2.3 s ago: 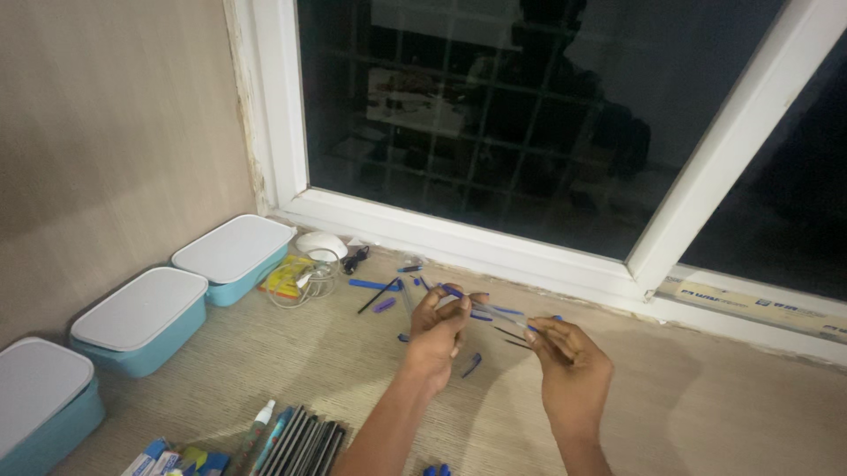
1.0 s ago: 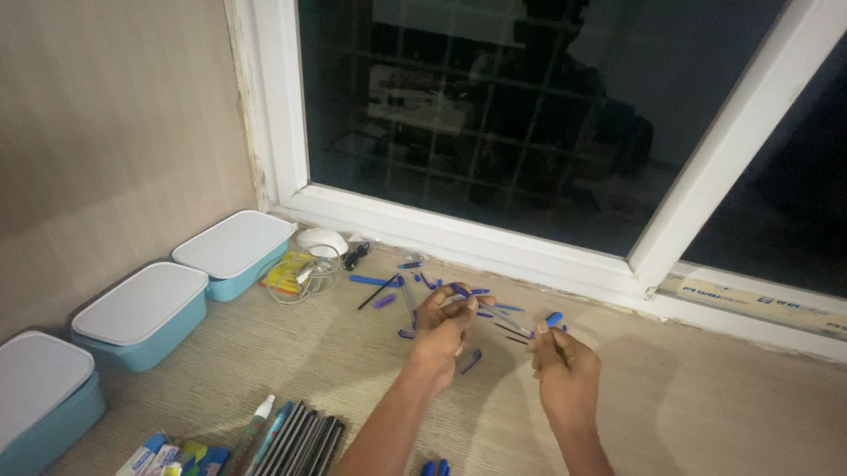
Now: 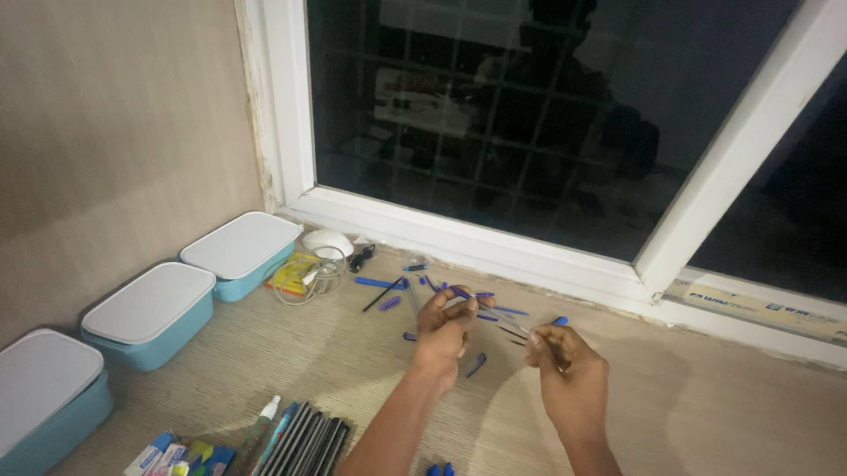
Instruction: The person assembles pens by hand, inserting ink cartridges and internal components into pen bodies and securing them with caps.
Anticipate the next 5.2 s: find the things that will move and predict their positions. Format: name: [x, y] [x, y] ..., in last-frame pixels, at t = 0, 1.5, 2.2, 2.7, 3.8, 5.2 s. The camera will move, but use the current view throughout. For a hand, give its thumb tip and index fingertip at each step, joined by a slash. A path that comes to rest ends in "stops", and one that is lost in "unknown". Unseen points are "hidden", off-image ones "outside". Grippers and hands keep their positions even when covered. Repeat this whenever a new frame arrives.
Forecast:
clear pen with blue ends: [492, 313] [483, 316] [500, 344] [506, 352] [612, 433] outside
blue pen cap: [476, 364] [479, 379] [556, 329] [552, 337] [601, 341] outside
left hand: [474, 303]/[475, 296] [467, 296]/[469, 281] [517, 353]/[529, 339] [519, 362]/[529, 355] [598, 365]/[595, 333] outside
right hand: [537, 339]/[533, 336] [481, 389]/[473, 372] [559, 339]/[552, 326] [546, 349]/[551, 328] [600, 347]/[592, 321] outside

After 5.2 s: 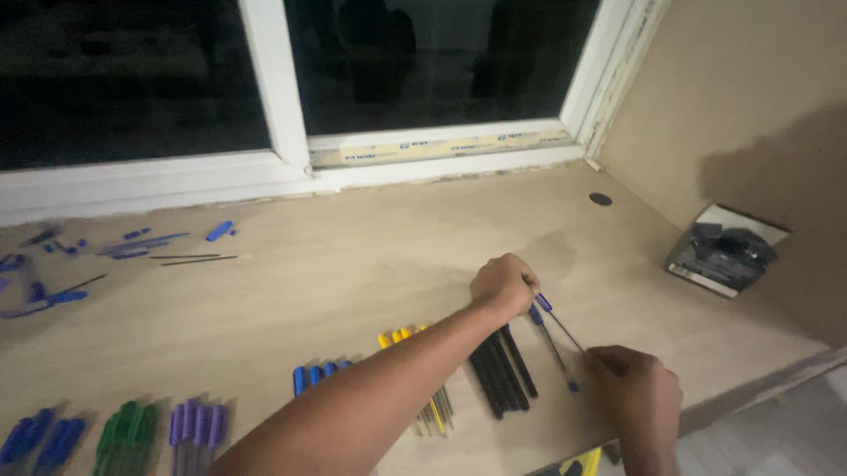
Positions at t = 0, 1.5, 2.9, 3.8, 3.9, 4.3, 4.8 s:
clear pen with blue ends: [566, 332] [542, 411] hidden hidden hidden hidden hidden
translucent purple pen body: [138, 247] [138, 247] [138, 247] [138, 247] [130, 250] [111, 249] [187, 241]
left hand: [528, 293]/[537, 292] [372, 222]/[368, 207] outside outside outside outside outside
right hand: [596, 357]/[596, 351] [403, 335]/[433, 310] [68, 328]/[57, 303] [127, 251]/[125, 252] [134, 247]/[128, 243] [96, 250]/[94, 245] [134, 239]/[136, 229]

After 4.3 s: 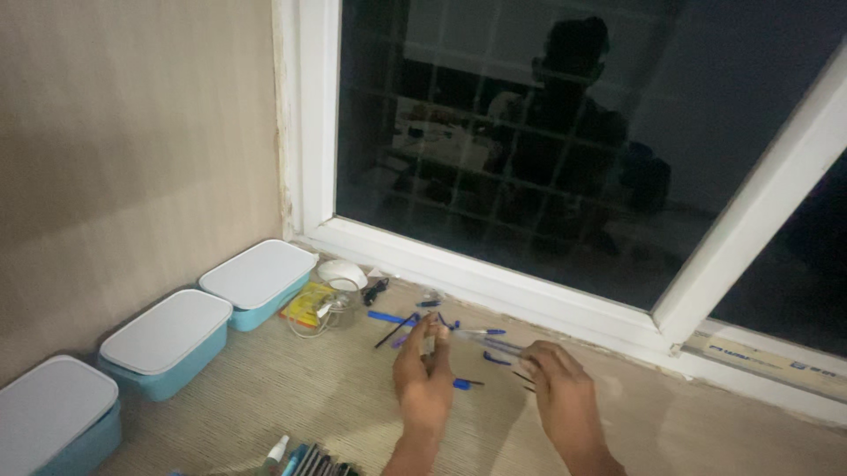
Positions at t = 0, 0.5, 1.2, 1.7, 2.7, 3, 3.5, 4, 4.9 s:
translucent purple pen body: [510, 352] [579, 379] [365, 313] [376, 317] [455, 323] [461, 327] [460, 324] [459, 326] [547, 368]
purple pen cap: [398, 341] [398, 341] [398, 341] [411, 343] [489, 304] [491, 309] [490, 308] [486, 311] [559, 333]
left hand: [443, 331]/[432, 317] [449, 343]/[451, 340] [339, 338]/[348, 335] [351, 335]/[368, 338] [414, 334]/[420, 339] [422, 335]/[428, 340] [420, 330]/[432, 342] [419, 331]/[433, 341] [529, 396]/[532, 396]
right hand: [531, 365]/[526, 357] [561, 368]/[561, 356] [423, 348]/[415, 337] [411, 342]/[412, 332] [490, 300]/[495, 296] [494, 309]/[496, 300] [496, 307]/[497, 297] [491, 310]/[492, 304] [560, 336]/[555, 313]

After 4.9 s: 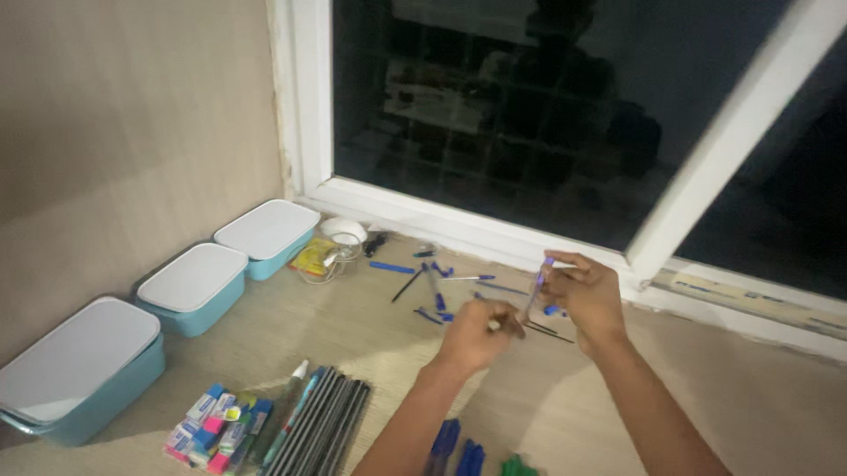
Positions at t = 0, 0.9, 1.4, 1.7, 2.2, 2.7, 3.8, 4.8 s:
translucent purple pen body: [535, 296] outside outside outside outside outside outside hidden
purple pen cap: [545, 268] outside outside outside outside outside outside hidden
left hand: [520, 321]/[522, 321] outside outside/[587, 463] outside/[574, 472] outside outside [475, 354]/[478, 345] [444, 302]/[441, 292]
right hand: [547, 272]/[544, 254] [748, 447]/[728, 436] outside outside outside outside [573, 421]/[569, 419] [546, 339]/[546, 325]

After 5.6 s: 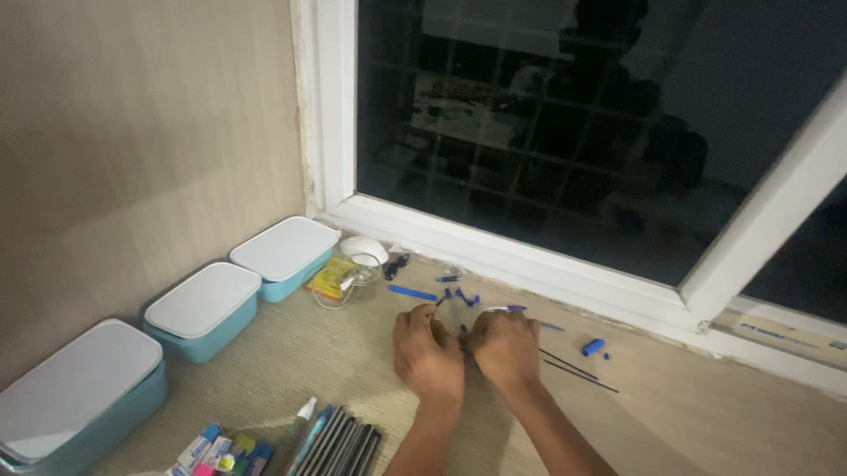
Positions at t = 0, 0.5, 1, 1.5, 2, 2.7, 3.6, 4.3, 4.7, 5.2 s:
clear pen barrel with blue grip: [457, 319] [464, 312] [488, 320] [493, 325] [500, 327] [488, 331] [511, 341] [524, 346] [522, 346] [481, 311]
thin black ink refill: [582, 377] [582, 377] [582, 377] [582, 377] [573, 362] [583, 342] [605, 380] [645, 401] [600, 379] [549, 354]
left hand: [436, 325]/[432, 310] [438, 318]/[436, 307] [484, 306]/[486, 301] [508, 325]/[511, 322] [514, 329]/[518, 316] [495, 342]/[516, 321] [523, 365]/[551, 357] [532, 371]/[557, 364] [531, 373]/[552, 360] [489, 329]/[500, 324]
right hand: [473, 337]/[476, 336] [467, 328]/[477, 340] [503, 368]/[504, 360] [616, 392]/[617, 384] [615, 393]/[614, 389] [625, 383]/[629, 381] [601, 381]/[593, 373] [597, 384]/[585, 374] [600, 382]/[586, 380] [576, 386]/[578, 423]

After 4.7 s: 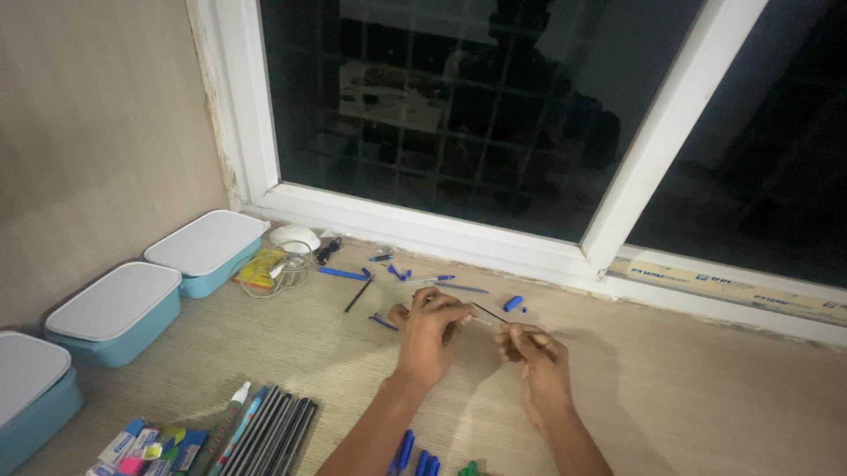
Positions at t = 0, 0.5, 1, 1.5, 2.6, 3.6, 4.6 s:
clear pen barrel with blue grip: [447, 308] [409, 281] [405, 283] [405, 284] [461, 314] [472, 322] [397, 282]
thin black ink refill: [517, 328] [471, 313] [466, 324] [466, 324] [477, 328] [479, 326] hidden
left hand: [456, 330]/[473, 316] [417, 297]/[426, 291] [419, 299]/[428, 295] [420, 299]/[429, 295] [450, 329]/[472, 316] [469, 332]/[486, 322] [414, 272]/[410, 279]
right hand: [515, 330]/[505, 331] [495, 336]/[499, 368] [491, 341]/[498, 373] [490, 341]/[499, 373] [497, 336]/[480, 354] [494, 344]/[490, 346] [505, 332]/[496, 348]

